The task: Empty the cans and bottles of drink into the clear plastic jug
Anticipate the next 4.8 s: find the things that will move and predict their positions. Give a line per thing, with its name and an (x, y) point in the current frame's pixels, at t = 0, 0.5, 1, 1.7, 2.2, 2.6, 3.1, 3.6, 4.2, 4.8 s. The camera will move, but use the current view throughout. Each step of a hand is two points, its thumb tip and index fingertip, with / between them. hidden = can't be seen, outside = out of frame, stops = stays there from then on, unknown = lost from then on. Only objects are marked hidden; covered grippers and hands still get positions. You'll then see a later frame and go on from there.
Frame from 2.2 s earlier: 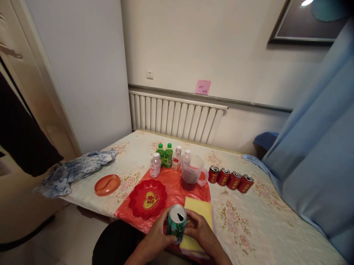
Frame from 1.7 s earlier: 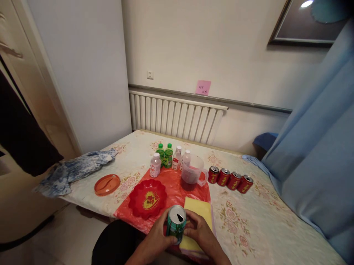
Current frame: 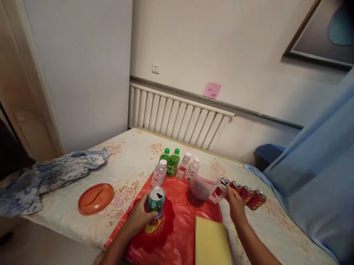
clear plastic jug: (205, 183) (203, 182) (204, 186) (197, 199) (192, 202) (190, 202) stops
right hand: (226, 186)/(222, 187) (218, 180)/(222, 190) (219, 172)/(225, 185) (205, 179)/(215, 190) (195, 182)/(207, 192) (191, 183)/(203, 190) (188, 184)/(199, 190) (187, 184)/(198, 189) stops

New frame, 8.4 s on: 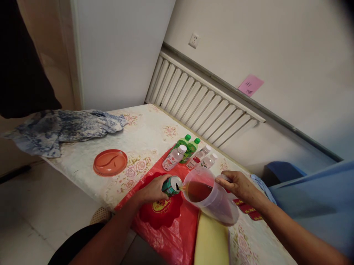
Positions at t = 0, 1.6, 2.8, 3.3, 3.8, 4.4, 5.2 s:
green drink can: (172, 186) (172, 184) (173, 187) (182, 194) (227, 234) (261, 257) (281, 252)
clear plastic jug: (210, 196) (218, 186) (220, 181) stops
left hand: (166, 197)/(175, 179) (167, 196)/(175, 175) (167, 197)/(175, 176) (179, 207)/(185, 182) (225, 247)/(223, 217) (238, 260)/(233, 229) (216, 233)/(217, 229)
right hand: (215, 179)/(228, 186) (242, 173)/(243, 189) unknown

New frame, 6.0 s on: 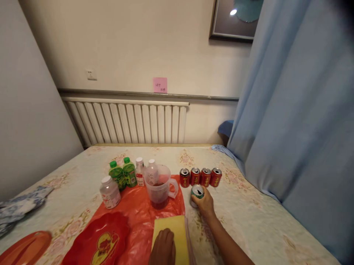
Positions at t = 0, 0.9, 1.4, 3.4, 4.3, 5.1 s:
green drink can: (197, 196) (188, 189) (187, 193) stops
wide clear bottle with white label: (111, 194) (111, 194) (111, 194) (109, 203) outside outside
white bottle cap: (106, 180) (106, 180) (106, 180) (102, 183) (154, 256) outside
left hand: (170, 241)/(174, 236) (169, 243)/(174, 236) (168, 247)/(175, 241) (112, 200)/(104, 196) outside outside
right hand: (194, 195)/(199, 186) (185, 188)/(190, 182) (192, 195)/(198, 190) (167, 243)/(167, 241) (148, 253)/(153, 255) outside

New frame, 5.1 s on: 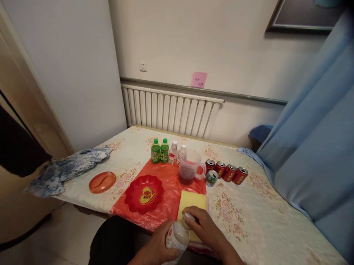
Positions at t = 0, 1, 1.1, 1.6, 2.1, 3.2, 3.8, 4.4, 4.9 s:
wide clear bottle with white label: (176, 241) (166, 238) (167, 238) (167, 236) (166, 236) (167, 235) (170, 234) (147, 204) (137, 205)
white bottle cap: (188, 218) (187, 211) (188, 211) (193, 213) (197, 207) (192, 206) stops
left hand: (176, 253)/(180, 233) (166, 250)/(171, 222) (166, 250)/(171, 222) (169, 248)/(172, 221) (167, 247)/(171, 221) (172, 241)/(172, 216) (169, 252)/(174, 218) (148, 209)/(144, 191) (138, 210)/(134, 193)
right hand: (185, 218)/(183, 221) (187, 212)/(186, 207) (187, 212)/(187, 207) (192, 215)/(193, 206) (196, 209)/(197, 202) (175, 236)/(172, 214) (175, 243)/(171, 215) (205, 175)/(206, 174) (199, 165)/(199, 170)

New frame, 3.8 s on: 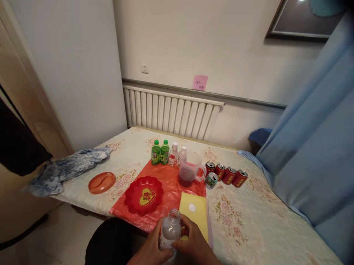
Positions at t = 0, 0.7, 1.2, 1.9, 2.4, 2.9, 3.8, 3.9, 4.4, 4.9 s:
clear plastic jug: (190, 169) (190, 169) (188, 170) (184, 165) (176, 168) (169, 169) (164, 170) stops
wide clear bottle with white label: (170, 236) (147, 205) (137, 206) (140, 183) (145, 179) stops
left hand: (169, 254)/(174, 220) (148, 210)/(145, 192) (138, 211)/(134, 193) (141, 187)/(141, 173) (142, 186)/(147, 171) (141, 188)/(146, 174) (142, 189)/(147, 175) stops
right hand: (175, 245)/(171, 216) (205, 177)/(206, 176) (199, 166)/(199, 172) (195, 157)/(199, 164) (184, 152)/(189, 161) (174, 152)/(183, 159) (164, 154)/(176, 157) stops

